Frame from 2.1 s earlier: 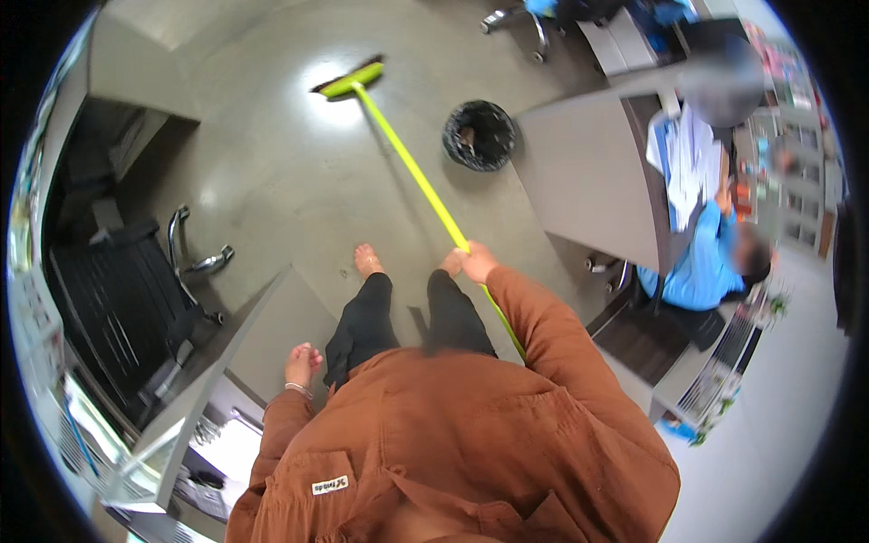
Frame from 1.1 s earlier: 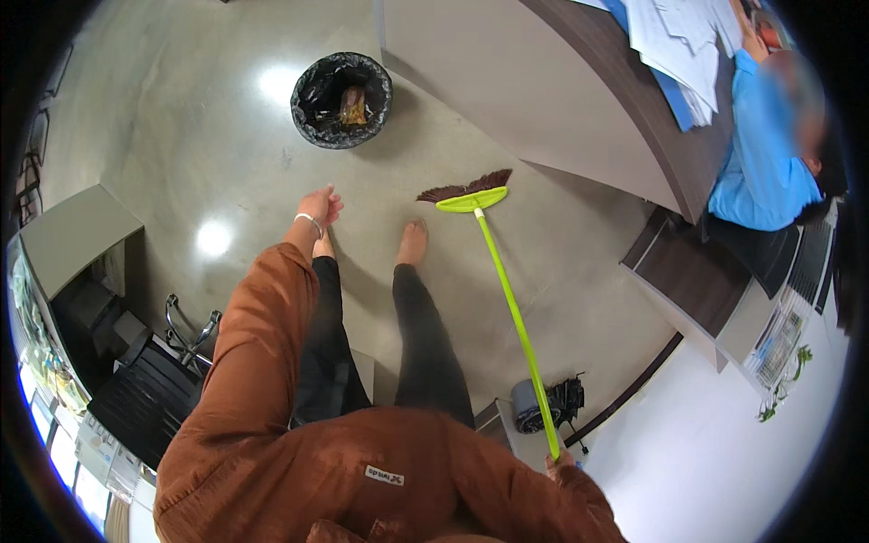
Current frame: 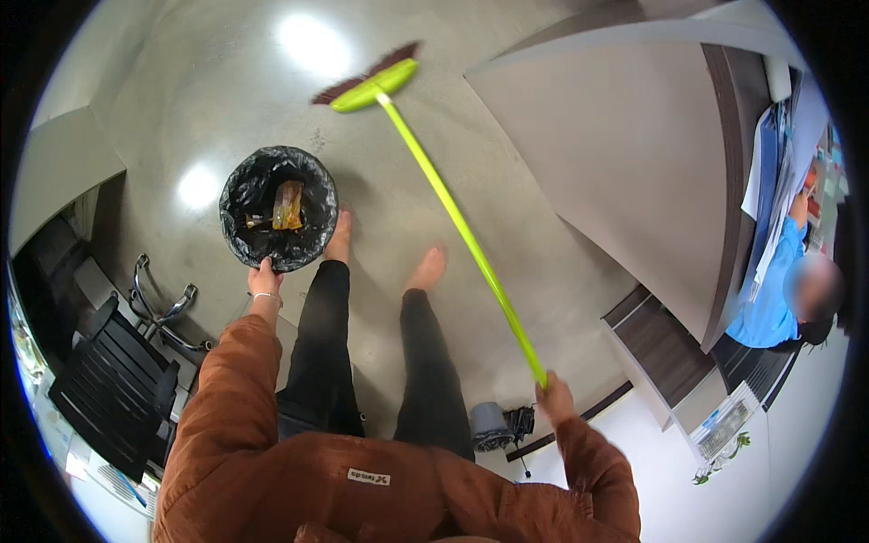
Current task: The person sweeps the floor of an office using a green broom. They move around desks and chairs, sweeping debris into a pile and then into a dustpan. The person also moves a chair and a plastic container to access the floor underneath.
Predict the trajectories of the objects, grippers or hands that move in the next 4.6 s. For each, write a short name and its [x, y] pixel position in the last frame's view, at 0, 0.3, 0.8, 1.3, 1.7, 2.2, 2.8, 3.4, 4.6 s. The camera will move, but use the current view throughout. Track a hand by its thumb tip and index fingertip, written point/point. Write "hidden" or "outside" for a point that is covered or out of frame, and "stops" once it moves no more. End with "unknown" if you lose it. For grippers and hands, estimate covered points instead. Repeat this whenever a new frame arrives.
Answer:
lime green broom: [459, 224] [385, 170] [442, 212] [494, 186] hidden hidden hidden hidden hidden
round trash bin with black liner: [278, 208] [329, 201] [482, 178] [476, 169] stops
left hand: [267, 254]/[268, 260] [304, 244]/[303, 250] [448, 193]/[433, 200] [392, 248]/[379, 223] unknown
right hand: [538, 383]/[546, 382] [466, 256]/[477, 251] [527, 397]/[533, 396] [489, 379]/[491, 389] outside/[454, 57] outside outside unknown

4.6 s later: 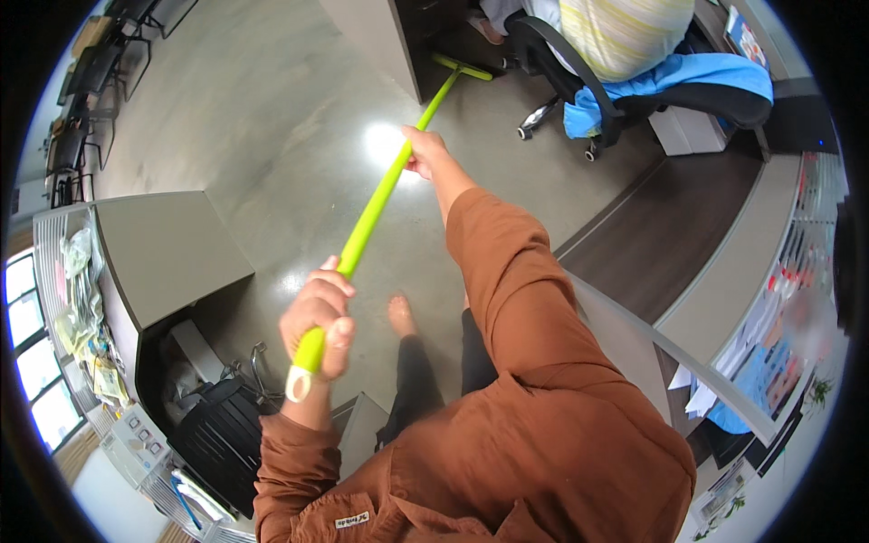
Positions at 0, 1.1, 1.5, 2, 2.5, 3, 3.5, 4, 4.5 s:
lime green broom: [391, 179] [316, 352] [310, 368] [288, 395] [461, 389] [392, 340] [374, 294] [372, 239] [421, 202]
left hand: [352, 322]/[337, 332] outside [227, 511]/[225, 495] [324, 506]/[298, 493] [371, 457]/[365, 453] [324, 443]/[325, 441] [301, 426]/[305, 426] [292, 392]/[297, 392] [301, 366]/[307, 368]
right hand: [403, 128]/[403, 140] [337, 296]/[342, 308] [360, 302]/[365, 309] [297, 338]/[306, 351] [535, 479]/[539, 480] [425, 385]/[431, 392] [418, 364]/[423, 372] [406, 298]/[421, 302] [495, 301]/[505, 299]

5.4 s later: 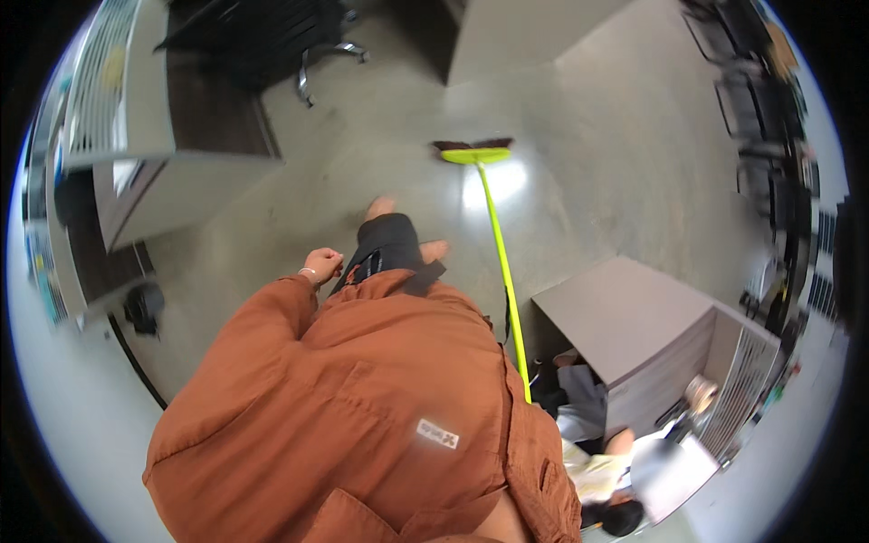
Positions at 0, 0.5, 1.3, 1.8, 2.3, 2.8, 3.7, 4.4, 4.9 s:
lime green broom: [508, 285] [415, 194] [614, 238] [595, 222] [594, 154] [592, 163] [511, 217] [619, 244] [594, 241]
left hand: [341, 256]/[340, 264] [335, 278]/[337, 284] [332, 228]/[333, 233] [352, 195]/[352, 201] [409, 157]/[408, 163] [398, 122]/[398, 126] [429, 57]/[421, 63] [510, 51]/[505, 52] [546, 72]/[541, 72]
right hand: [521, 408]/[527, 413] [468, 216]/[483, 216] [642, 353]/[649, 361] [618, 319]/[623, 328] [631, 234]/[636, 240] [642, 242]/[648, 250] [434, 248]/[421, 260] [606, 242]/[592, 245] [566, 240]/[554, 246]

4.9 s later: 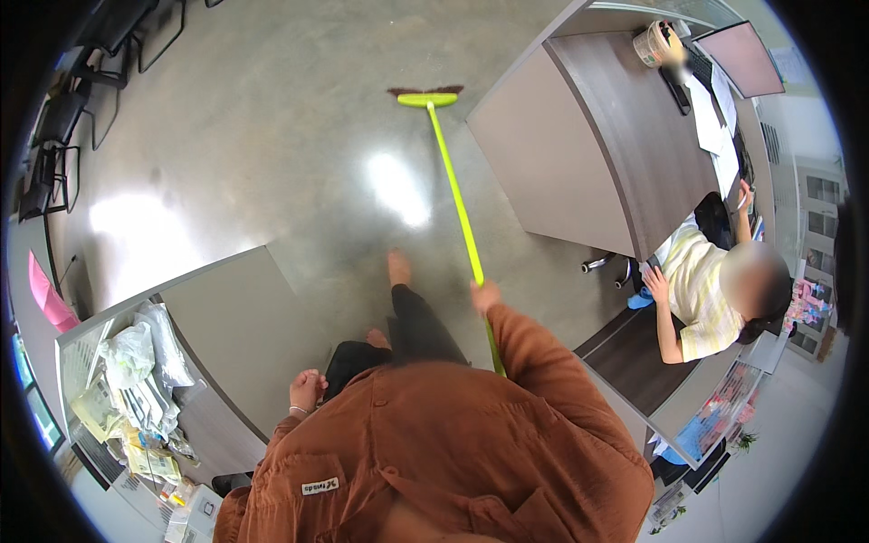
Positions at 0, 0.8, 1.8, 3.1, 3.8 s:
lime green broom: [466, 231] [481, 406] [541, 451] [592, 437] [629, 399]
left hand: [315, 370]/[318, 374] [302, 299]/[297, 301] [461, 355]/[456, 356] [527, 439]/[522, 440] [523, 457]/[518, 457]
right hand: [471, 282]/[478, 291] [482, 466]/[487, 465] [503, 510]/[505, 511] [566, 499]/[568, 499] [607, 439]/[604, 440]

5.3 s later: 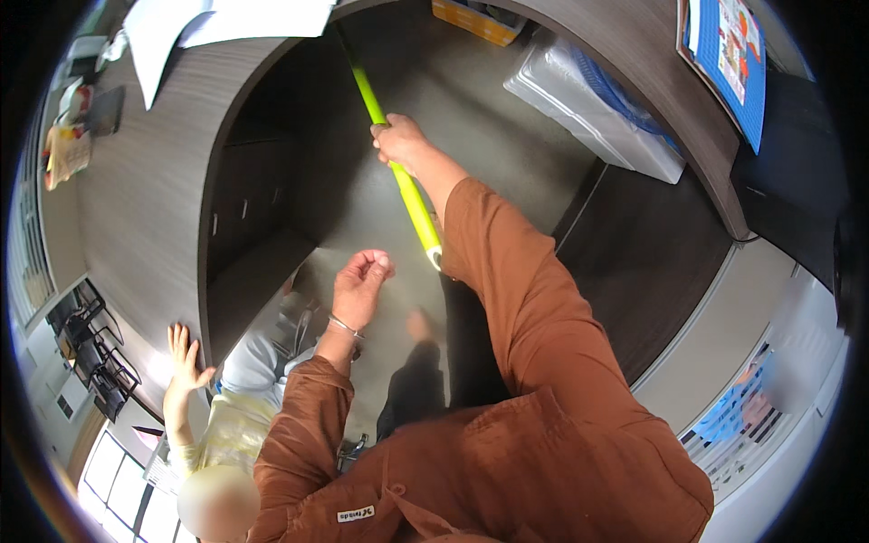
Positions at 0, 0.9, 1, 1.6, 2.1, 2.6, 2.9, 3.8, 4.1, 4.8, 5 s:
lime green broom: [377, 117] [354, 186] [357, 178] [352, 197] [365, 182] [352, 223] [366, 219] [355, 220] [350, 270] [403, 376] [404, 385]
white and orange plastic container: [478, 19] [478, 19] [478, 19] [478, 19] [478, 19] [478, 19] [468, 73] [498, 227] [525, 400] [504, 495] [507, 493]
left hand: [381, 260]/[386, 259] [367, 309]/[370, 314] [365, 315]/[367, 319] [346, 368]/[345, 369] [349, 341]/[347, 344] [331, 432]/[331, 431] [335, 415]/[335, 417] [336, 422]/[335, 426] [333, 411]/[332, 419] [385, 433]/[386, 434] [391, 436]/[392, 436]
right hand: [375, 132]/[379, 137] [347, 213]/[362, 199] [348, 192]/[361, 185] [335, 253]/[350, 243] [349, 219]/[362, 214] [391, 213]/[396, 208] [447, 116]/[440, 93] [449, 264]/[454, 263] [452, 378]/[457, 379] [469, 465]/[477, 450] [491, 471]/[497, 456]

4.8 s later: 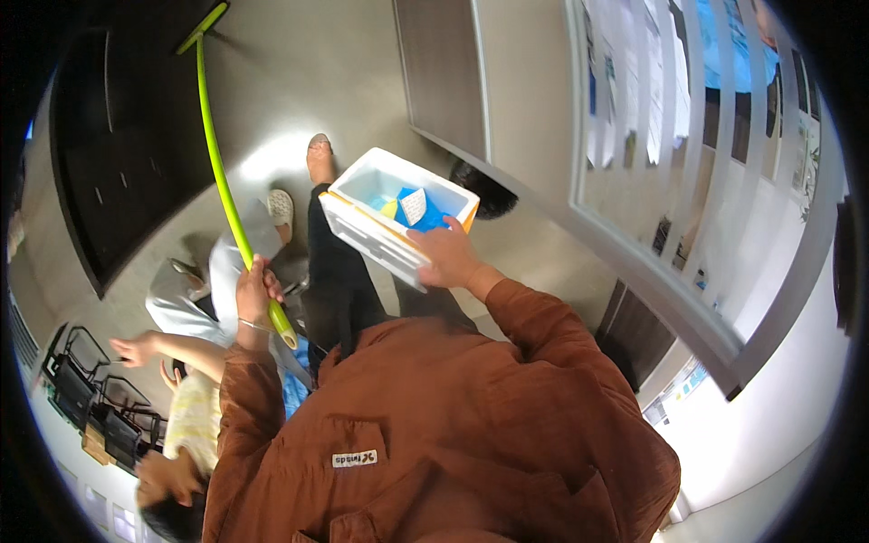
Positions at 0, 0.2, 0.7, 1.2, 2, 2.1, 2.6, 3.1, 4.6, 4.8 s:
lime green broom: [215, 156] [229, 172] [252, 214] [259, 224] [255, 211] [252, 209] [241, 192] [212, 178] [140, 42] [154, 37]
white and orange plastic container: [399, 217] [461, 248] [491, 240] [496, 232] [504, 225] [496, 222] [407, 198] [353, 138] [205, 32] hidden
left hand: [252, 253]/[264, 261] [276, 262]/[286, 268] [289, 278]/[298, 281] [294, 283]/[303, 288] [291, 283]/[299, 286] [289, 283]/[298, 286] [288, 295]/[295, 302] [246, 310]/[254, 313] [113, 160]/[119, 154] [128, 147]/[135, 144]
right hand: [422, 265]/[412, 231] [480, 272]/[472, 242] [500, 232]/[499, 219] [502, 225]/[499, 211] [517, 254]/[508, 232] [520, 268]/[509, 244] [440, 249]/[440, 223] [377, 182]/[382, 162] [132, 80]/[133, 75] [149, 74]/[149, 71]

